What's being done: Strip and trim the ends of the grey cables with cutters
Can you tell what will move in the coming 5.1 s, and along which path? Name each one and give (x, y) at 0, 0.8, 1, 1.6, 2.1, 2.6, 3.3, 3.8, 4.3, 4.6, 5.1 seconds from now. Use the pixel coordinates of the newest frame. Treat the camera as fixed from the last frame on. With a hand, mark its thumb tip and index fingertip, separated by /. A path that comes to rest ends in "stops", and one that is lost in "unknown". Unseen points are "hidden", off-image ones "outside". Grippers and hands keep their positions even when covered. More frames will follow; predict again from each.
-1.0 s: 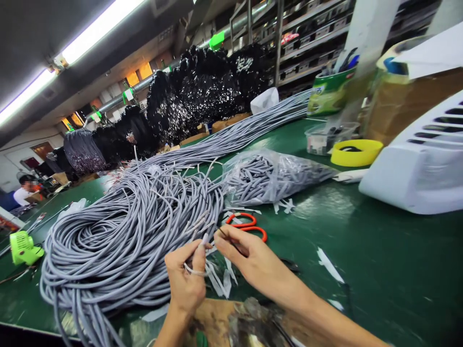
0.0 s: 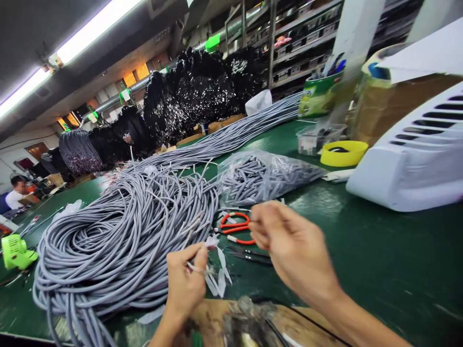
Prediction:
black thread snips: (250, 255) (250, 255) (250, 255) (250, 255) (250, 255) (247, 259) (196, 240) (194, 246) (203, 248) (218, 244) (220, 239)
grey cable: (203, 249) (207, 254) (184, 247) (199, 258) (179, 239) (189, 243) (177, 240) (178, 244) (181, 246) (190, 248) (207, 295)
left hand: (207, 249)/(220, 252) (201, 253)/(213, 254) (184, 243)/(193, 244) (194, 251)/(206, 245) (180, 238)/(183, 235) (196, 252)/(193, 237) (178, 240)/(183, 250) (182, 243)/(182, 260) (183, 244)/(189, 257) (192, 245)/(194, 261) (211, 288)/(215, 297)
right hand: (239, 213)/(246, 232) (214, 239)/(214, 257) (207, 241)/(219, 261) (210, 227)/(215, 245) (210, 251)/(212, 268) (239, 266)/(239, 266) (203, 242)/(203, 237) (200, 249)/(199, 242) (201, 247)/(201, 247) (195, 246)/(204, 251) (225, 212)/(223, 228)

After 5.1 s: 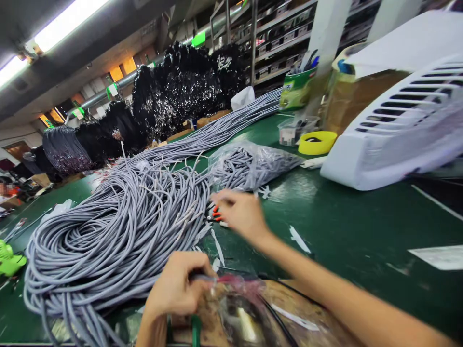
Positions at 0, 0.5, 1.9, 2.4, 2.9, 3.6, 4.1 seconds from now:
red-handled scissors: (216, 214) (216, 214) (216, 214) (216, 214) (222, 219) (211, 242) (210, 251)
black thread snips: (215, 226) (216, 221) (215, 230) (210, 236) (225, 245) hidden hidden
grey cable: (204, 280) (194, 243) (185, 236) (183, 236) (178, 237) (176, 237) (179, 242)
left hand: (208, 272)/(211, 280) (200, 239)/(204, 254) (195, 235)/(192, 245) (186, 230)/(193, 238) (186, 239)/(183, 238) (175, 241)/(185, 245) (182, 243)/(189, 257)
right hand: (218, 200)/(216, 216) (197, 230)/(198, 234) (191, 232)/(193, 235) (190, 237)/(195, 247) (235, 220)/(225, 218) (200, 236)/(212, 239) (197, 241)/(202, 244)

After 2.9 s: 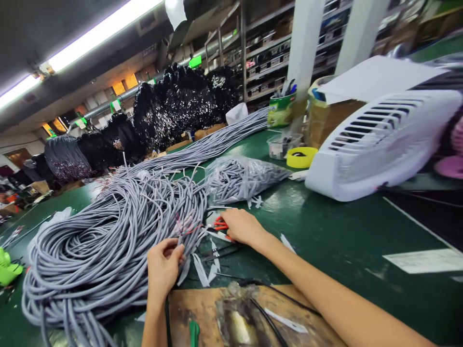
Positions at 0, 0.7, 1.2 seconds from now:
red-handled scissors: (220, 227) (207, 246) (206, 255)
left hand: (186, 244)/(183, 243) (176, 245)/(185, 249) (182, 247)/(189, 261)
right hand: (233, 228)/(223, 226) (199, 241)/(210, 244) (197, 246)/(201, 249)

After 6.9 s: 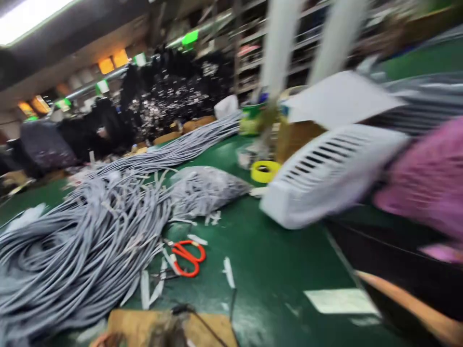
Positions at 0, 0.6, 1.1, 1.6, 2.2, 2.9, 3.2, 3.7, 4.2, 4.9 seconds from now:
grey cable: hidden hidden hidden hidden (148, 235) (143, 234) (161, 255) (154, 244) (157, 250) (158, 255)
thin dark stripping blade: hidden hidden hidden hidden hidden (180, 231) (180, 243) (171, 232) (159, 254) hidden

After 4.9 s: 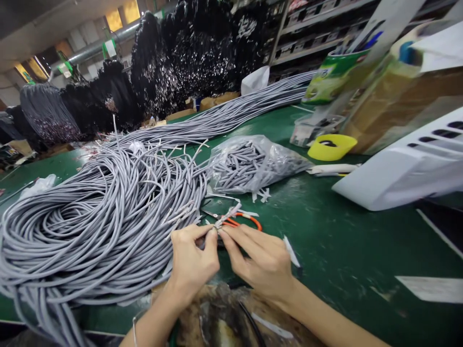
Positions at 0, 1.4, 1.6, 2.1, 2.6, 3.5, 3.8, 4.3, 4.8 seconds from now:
grey cable: hidden hidden hidden hidden hidden hidden hidden (196, 216) (211, 219)
left hand: (211, 230)/(223, 234) (209, 229)/(215, 225) (205, 224)/(211, 223) (213, 231)/(218, 227) (213, 232)/(216, 233) (206, 229)/(211, 229) (209, 231)/(215, 232) (196, 221)/(203, 225) (208, 225)/(214, 231)
right hand: (225, 230)/(215, 233) (228, 236)/(220, 244) (232, 231)/(223, 236) (229, 225)/(222, 237) (228, 224)/(219, 232) (226, 228)/(224, 239) (225, 227)/(223, 241) (221, 259)/(212, 269) (225, 225)/(219, 236)

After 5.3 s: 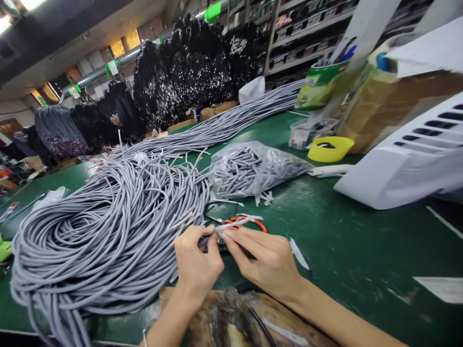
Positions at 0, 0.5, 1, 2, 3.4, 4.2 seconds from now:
grey cable: hidden (206, 220) (215, 221) hidden hidden hidden
grey cable: hidden hidden hidden hidden (208, 220) (218, 226)
left hand: (209, 234)/(217, 234) (199, 224)/(207, 228) (210, 227)/(218, 230) (202, 223)/(210, 226) (202, 224)/(212, 232) (211, 229)/(221, 234)
right hand: (227, 233)/(219, 238) (224, 246)/(216, 253) (225, 225)/(219, 234) (228, 229)/(221, 237) (225, 247)/(217, 252) (228, 229)/(220, 239)

